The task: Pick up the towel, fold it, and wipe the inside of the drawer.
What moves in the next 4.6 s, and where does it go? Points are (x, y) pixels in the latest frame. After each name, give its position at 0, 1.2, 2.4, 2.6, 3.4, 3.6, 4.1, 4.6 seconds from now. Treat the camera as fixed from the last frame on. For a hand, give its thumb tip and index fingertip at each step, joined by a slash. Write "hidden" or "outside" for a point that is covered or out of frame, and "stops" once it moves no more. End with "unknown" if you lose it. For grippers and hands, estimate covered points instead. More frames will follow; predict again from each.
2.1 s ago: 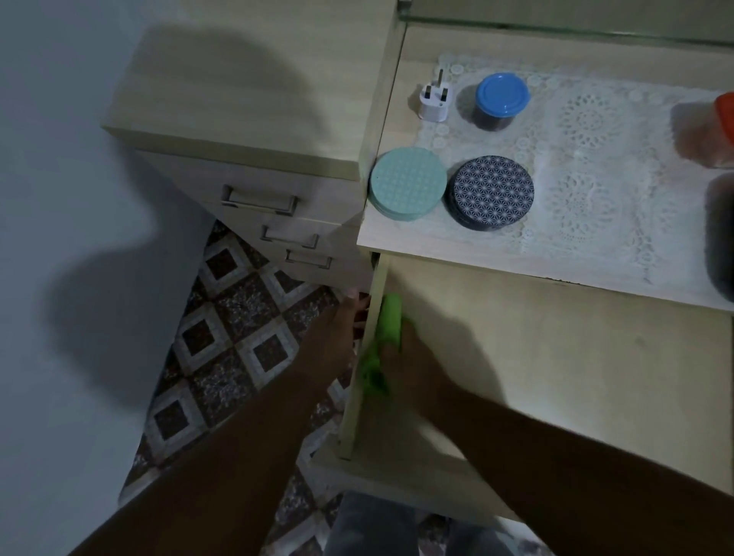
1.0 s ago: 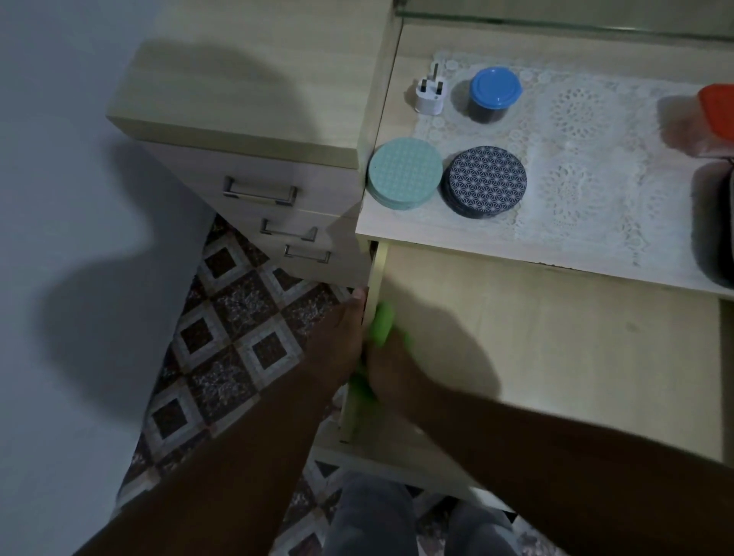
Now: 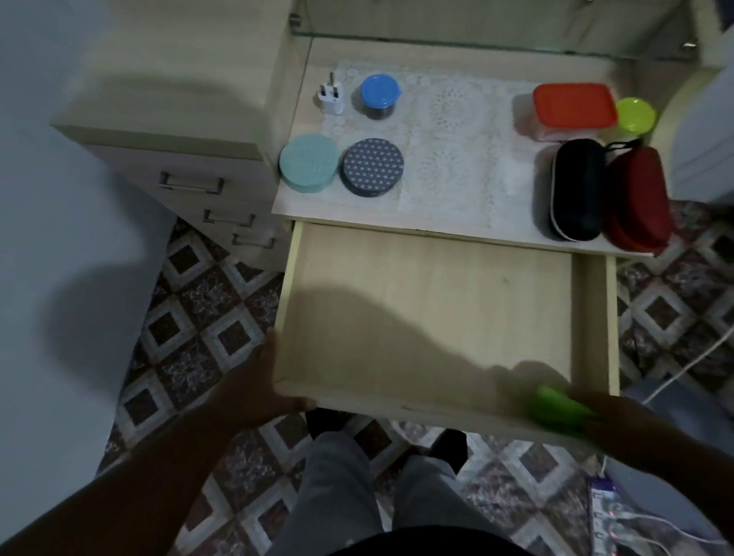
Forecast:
green towel: (559, 409) (293, 374) (543, 412) (529, 395) (570, 297) (571, 298) (567, 308) (578, 373)
left hand: (315, 399)/(275, 320) (313, 406)/(267, 323) (321, 402)/(286, 328) (386, 394)/(366, 347) (595, 265)/(584, 271) (609, 290)/(591, 274) (592, 285)/(584, 270) (592, 353)/(602, 354)
right hand: (557, 410)/(557, 415) (308, 425)/(302, 379) (569, 465)/(547, 413) (546, 424)/(550, 399) (617, 437)/(634, 432) (618, 439)/(613, 428) (616, 438)/(609, 425) (606, 441)/(598, 419)

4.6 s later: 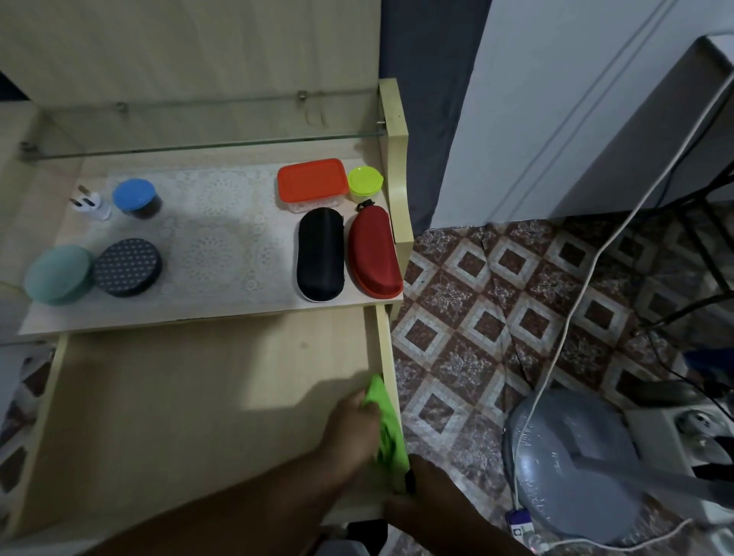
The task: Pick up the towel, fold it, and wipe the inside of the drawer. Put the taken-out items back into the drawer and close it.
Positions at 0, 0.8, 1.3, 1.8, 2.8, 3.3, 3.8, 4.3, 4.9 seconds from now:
green towel: (387, 424) (381, 371) (391, 449) (333, 367) (216, 242) (219, 248) stops
black glasses case: (320, 253) (320, 253) (320, 253) (320, 253) (320, 253) (320, 253) (320, 253) (320, 253) (298, 356)
red glasses case: (375, 251) (375, 251) (375, 251) (375, 251) (375, 251) (375, 251) (375, 251) (354, 238) (309, 334)
left hand: (373, 405)/(385, 403) (368, 351)/(369, 333) (383, 423)/(374, 396) (303, 361)/(319, 347) (193, 292)/(211, 266) unknown
right hand: (378, 504)/(386, 476) (377, 498)/(388, 472) (364, 525)/(379, 477) unknown

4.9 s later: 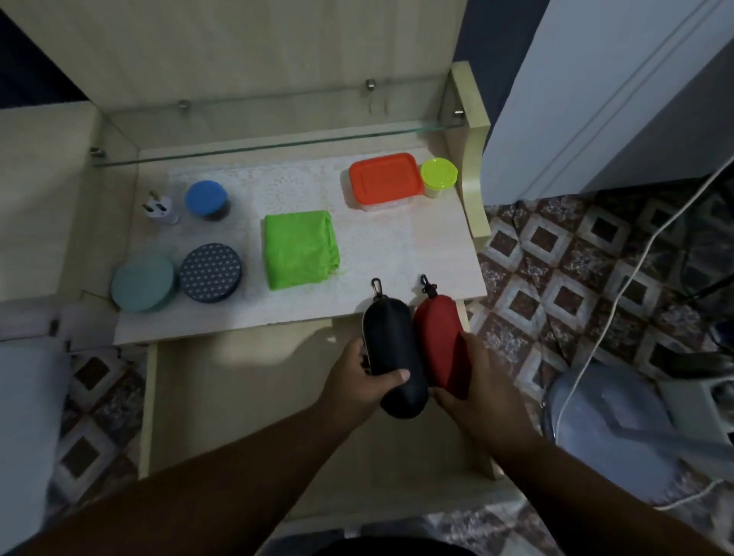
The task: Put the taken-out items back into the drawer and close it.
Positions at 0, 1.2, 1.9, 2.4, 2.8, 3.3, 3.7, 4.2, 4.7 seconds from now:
black glasses case: (395, 355) (392, 417) stops
red glasses case: (443, 344) (446, 421) stops
rectangular container with orange lid: (385, 180) (392, 175) (396, 270) (378, 341) (383, 335) (376, 328) stops
small round container with yellow lid: (438, 175) (431, 175) (448, 274) (432, 334) (426, 331) (433, 327) stops
round mint green tin: (143, 282) (143, 282) (143, 282) (143, 282) (143, 282) (143, 282) (160, 287) (164, 301) (211, 471)
round dark patterned tin: (210, 272) (210, 272) (210, 272) (210, 272) (210, 272) (210, 272) (205, 275) (206, 294) (268, 458)
left hand: (405, 374)/(382, 345) (389, 205)/(379, 157) (390, 307)/(381, 245) (364, 389)/(363, 337) (376, 374)/(371, 327) (172, 311)/(171, 275) (147, 318)/(173, 253) (151, 330)/(164, 264) (187, 510)/(224, 424)
right hand: (431, 392)/(462, 333) (432, 194)/(435, 153) (431, 293)/(445, 240) (420, 350)/(434, 311) (427, 348)/(430, 311) (246, 327)/(251, 306) (190, 310)/(193, 236) (184, 329)/(188, 269) (243, 499)/(240, 424)

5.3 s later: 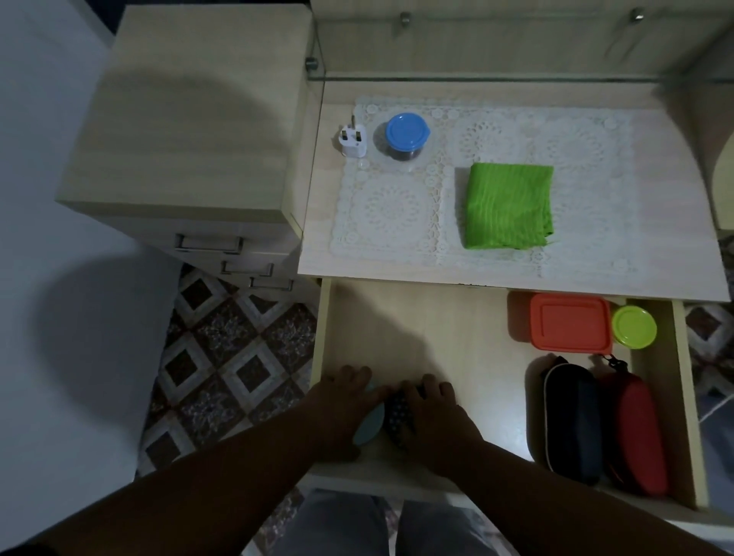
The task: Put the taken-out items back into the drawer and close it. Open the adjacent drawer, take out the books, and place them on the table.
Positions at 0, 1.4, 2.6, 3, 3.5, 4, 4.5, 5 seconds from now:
wide wooden drawer: (493, 395) (493, 395) (493, 395) (488, 393) (492, 385) (493, 338) (489, 306) (500, 299)
round mint green tin: (364, 422) (352, 408) (352, 408) (352, 408) (352, 408) (352, 408) hidden hidden
white plug adapter: (352, 140) (368, 169) hidden (364, 364) (364, 364) (364, 364) hidden hidden
small round container with blue lid: (407, 134) (402, 167) (410, 365) (410, 365) (410, 365) (410, 365) hidden hidden
left hand: (357, 449)/(391, 376) (366, 178)/(371, 151) (365, 391)/(370, 368) (427, 500)/(421, 467) (398, 510)/(396, 490) (422, 406)/(421, 333) (413, 341)/(420, 302) (421, 309)/(429, 291)
right hand: (393, 423)/(403, 377) (392, 193)/(404, 145) (446, 382)/(442, 350) (568, 528)/(548, 484) (609, 527)/(611, 523) (590, 422)/(585, 350) (578, 337)/(589, 307) (566, 305)/(574, 283)

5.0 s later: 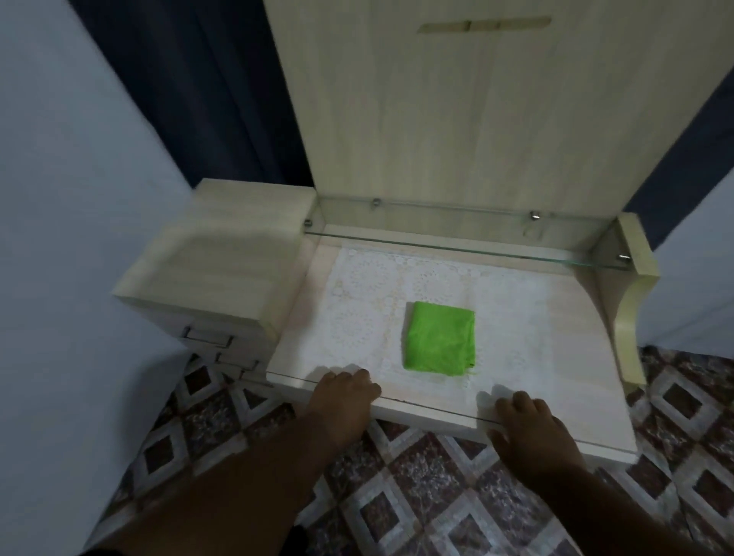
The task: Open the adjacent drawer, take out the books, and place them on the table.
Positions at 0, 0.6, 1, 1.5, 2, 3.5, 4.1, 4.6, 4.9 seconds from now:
wide wooden drawer: (442, 421) (407, 414) stops
narrow drawer with metal handle: (208, 332) (208, 332) (208, 332) (202, 336) (151, 347) (74, 331) stops
small stack of books with blue cover: hidden hidden hidden (125, 306) (125, 306) (159, 356) (148, 363) (96, 320) (155, 237)
left hand: (360, 417)/(372, 402) (151, 296)/(165, 281) (171, 293)/(170, 271) (173, 294)/(166, 279) (171, 295)/(152, 289) (185, 378)/(194, 356) (170, 379)/(177, 373) (99, 331)/(143, 333) (174, 249)/(172, 250)
right hand: (488, 434)/(499, 414) (259, 390)/(268, 399) (199, 358)/(227, 327) (201, 375)/(220, 354) (166, 407)/(197, 392) (163, 376)/(170, 378) (171, 371)/(183, 380) (148, 333)/(144, 339) (185, 251)/(174, 256)

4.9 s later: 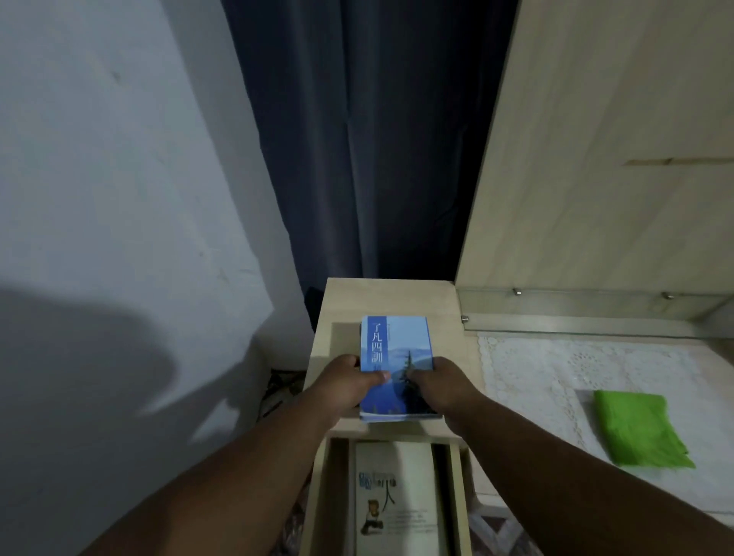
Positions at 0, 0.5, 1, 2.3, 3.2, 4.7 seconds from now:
thick stack of books with white cover: (396, 500) (396, 500) (396, 500) (394, 515) (445, 423) (396, 335)
left hand: (392, 373)/(380, 372) (395, 430)/(381, 357) (383, 413)/(378, 352) (384, 502)/(378, 512) (397, 400)/(412, 410) (377, 330)/(367, 334)
right hand: (410, 375)/(406, 383) (388, 416)/(409, 382) (399, 407)/(425, 350) (419, 512)/(423, 493) (478, 423)/(452, 421) (402, 331)/(409, 348)

